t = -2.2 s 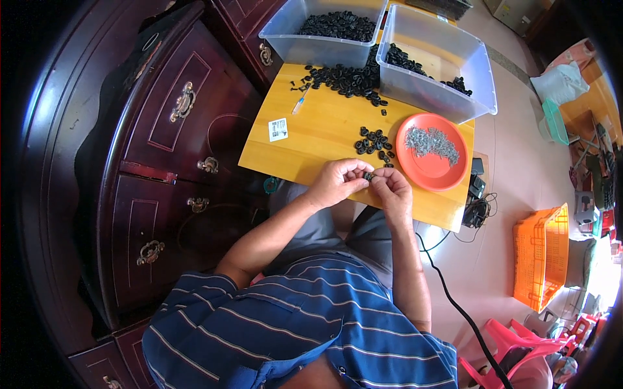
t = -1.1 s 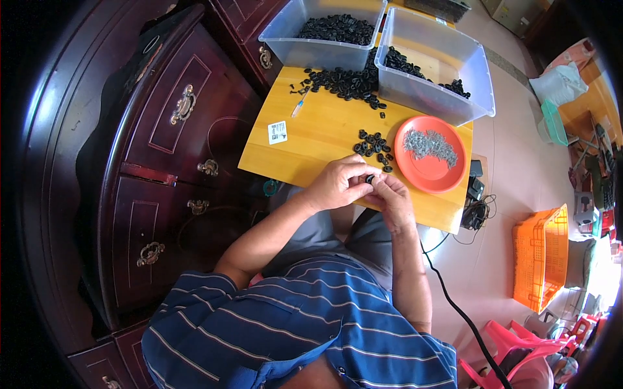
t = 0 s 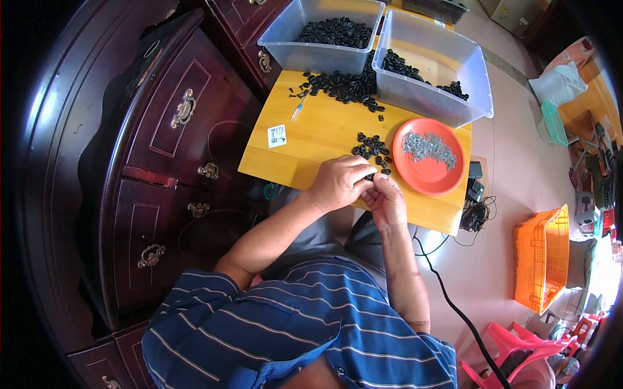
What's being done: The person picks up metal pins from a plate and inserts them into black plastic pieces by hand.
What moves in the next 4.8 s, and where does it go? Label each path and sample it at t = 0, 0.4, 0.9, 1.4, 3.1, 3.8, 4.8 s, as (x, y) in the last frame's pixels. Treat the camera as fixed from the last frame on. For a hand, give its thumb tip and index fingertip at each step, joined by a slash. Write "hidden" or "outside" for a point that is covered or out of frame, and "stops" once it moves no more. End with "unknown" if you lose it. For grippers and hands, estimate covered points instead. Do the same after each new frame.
left hand: (371, 181)/(372, 171) (370, 181)/(372, 171) (368, 186)/(371, 174) (326, 171)/(333, 170) (343, 228)/(335, 215) outside unknown
right hand: (380, 176)/(375, 177) (379, 175)/(375, 177) (378, 176)/(372, 179) (374, 177)/(370, 182) (329, 207)/(337, 167) outside unknown

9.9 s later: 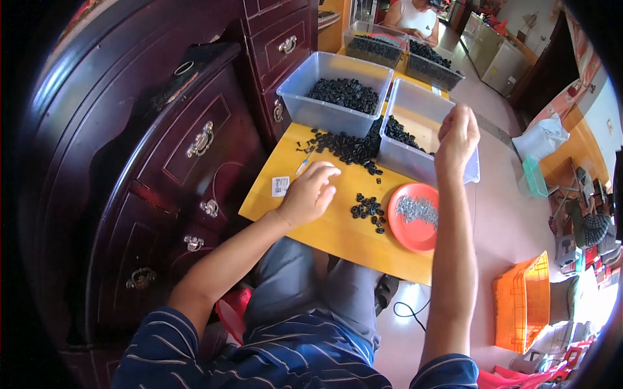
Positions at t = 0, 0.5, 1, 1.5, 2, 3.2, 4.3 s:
left hand: (334, 189)/(339, 171) (355, 194)/(364, 179) (372, 188)/(375, 184) (349, 204)/(347, 205) (381, 251)/(382, 248) (424, 223)/(426, 221) (423, 237)/(422, 235)
right hand: (461, 109)/(453, 119) (373, 239)/(374, 238) (376, 244)/(375, 244) (371, 243)/(370, 241) (388, 250)/(378, 252) (382, 256)/(383, 253) (382, 254)/(385, 250)

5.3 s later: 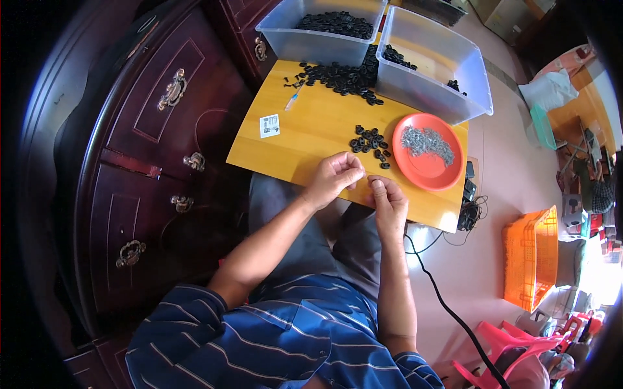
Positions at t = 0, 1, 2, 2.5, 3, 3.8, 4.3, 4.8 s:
small black plastic plunger: hidden (372, 181) (371, 180) (372, 181) (373, 181) (394, 183) stops
left hand: (362, 171)/(359, 172) (365, 175)/(364, 176) (365, 177)/(364, 179) (365, 178)/(364, 180) (368, 180)/(366, 181) (378, 175)/(382, 163) (380, 174)/(378, 170) (371, 166)/(375, 168)

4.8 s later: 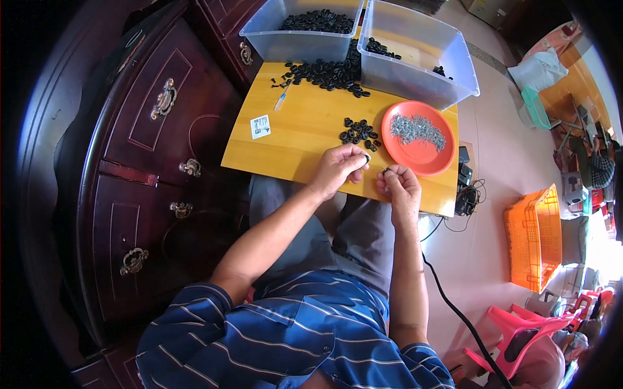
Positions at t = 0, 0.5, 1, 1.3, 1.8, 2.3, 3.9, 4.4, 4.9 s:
black oval plastic shell: (367, 158) (369, 164) (369, 167) (372, 171) (373, 174) (375, 177) (363, 168) (363, 168) (357, 168)
left hand: (363, 156)/(367, 159) (369, 166)/(374, 161) (371, 174)/(374, 163) (371, 179)/(376, 167) (373, 181)/(377, 169) (375, 185)/(378, 174) (366, 175)/(366, 163) (367, 175)/(365, 165) (356, 174)/(357, 166)
right hand: (389, 172)/(389, 171) (389, 172)/(389, 171) (387, 174)/(385, 174) (385, 176)/(383, 175) (384, 176)/(382, 176) (381, 178)/(380, 177) (375, 164)/(367, 169) (373, 165)/(365, 169) (367, 169)/(359, 174)

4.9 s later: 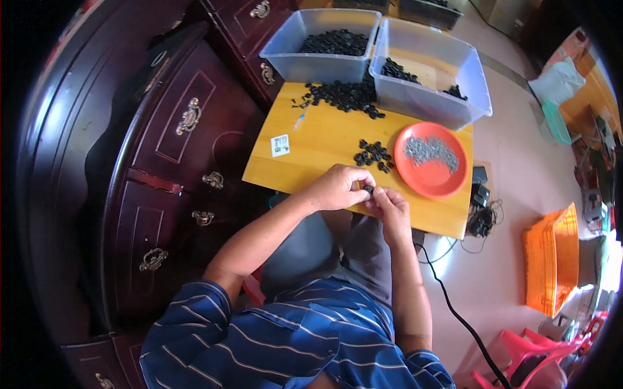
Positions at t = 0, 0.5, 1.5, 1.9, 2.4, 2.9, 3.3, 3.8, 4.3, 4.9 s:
left hand: (366, 194)/(369, 187) (325, 86)/(323, 65) (387, 176)/(387, 171) (390, 177)/(384, 174) (385, 173)/(384, 173) (421, 171)/(424, 166) (439, 166)/(435, 167) (437, 169)/(438, 165) (437, 171)/(435, 167) (430, 163)/(429, 158)
right hand: (378, 190)/(371, 194) (373, 193)/(367, 196) (370, 195)/(364, 199) (371, 193)/(365, 197) (397, 185)/(383, 183) (410, 197)/(406, 191) (398, 201)/(394, 198) stops

